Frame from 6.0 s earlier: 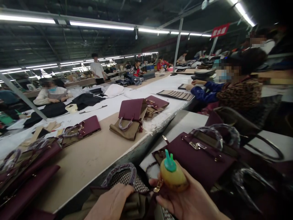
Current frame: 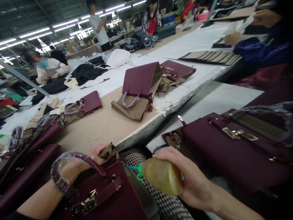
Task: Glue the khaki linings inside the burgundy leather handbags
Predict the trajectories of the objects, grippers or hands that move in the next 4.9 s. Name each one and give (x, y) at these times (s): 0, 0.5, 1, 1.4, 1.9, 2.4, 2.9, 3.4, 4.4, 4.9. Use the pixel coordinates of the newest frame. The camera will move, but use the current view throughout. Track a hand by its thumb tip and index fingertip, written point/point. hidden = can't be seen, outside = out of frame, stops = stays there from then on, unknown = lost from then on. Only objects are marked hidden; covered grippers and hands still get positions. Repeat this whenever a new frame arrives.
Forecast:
yellow glue bottle with green nozzle: (161, 176) (163, 182) (171, 190) (176, 197) (175, 199) (173, 193) (177, 199) (170, 172) (152, 166) (154, 172)
burgundy handbag with khaki lining: (108, 196) (107, 197) (107, 200) (109, 206) (112, 213) outside outside (104, 219) (104, 211) (103, 216)
left hand: (111, 165)/(115, 157) (111, 164)/(115, 159) (112, 165)/(117, 159) (112, 166)/(117, 160) (116, 171)/(120, 164) (116, 191)/(123, 185) outside outside outside outside
right hand: (166, 178)/(155, 158) (173, 183)/(156, 163) (182, 193)/(161, 172) (190, 202)/(164, 179) (182, 205)/(161, 183) (169, 206)/(162, 180) (173, 205)/(169, 185) (165, 174)/(168, 157) (148, 171)/(148, 157) (149, 176)/(149, 159)

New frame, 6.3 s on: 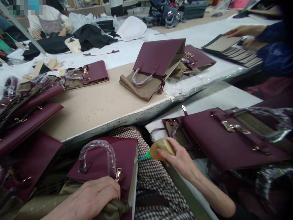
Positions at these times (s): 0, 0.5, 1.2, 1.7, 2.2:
yellow glue bottle with green nozzle: (161, 150) (160, 155) (166, 181) (169, 174) (170, 179)
left hand: (100, 206)/(121, 206) (104, 201)/(123, 205) (97, 204)/(118, 206) (100, 203)/(119, 207) (102, 202)/(119, 207)
right hand: (157, 149)/(159, 142) (155, 153)/(155, 150) (164, 179)/(158, 170) (164, 173)/(163, 159) (165, 178)/(162, 166)

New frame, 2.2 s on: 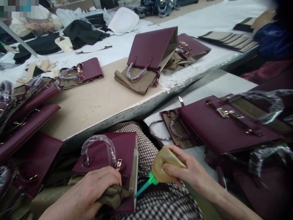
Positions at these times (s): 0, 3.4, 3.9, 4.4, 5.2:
yellow glue bottle with green nozzle: (167, 166) hidden hidden hidden (150, 134)
burgundy handbag with khaki lining: (111, 166) (142, 29) stops
burgundy handbag with khaki lining: (81, 72) (72, 47) hidden hidden hidden
left hand: (104, 191)/(120, 193) (83, 78)/(80, 79) (33, 17)/(21, 30) (43, 147)/(63, 133) (102, 123)/(103, 116)

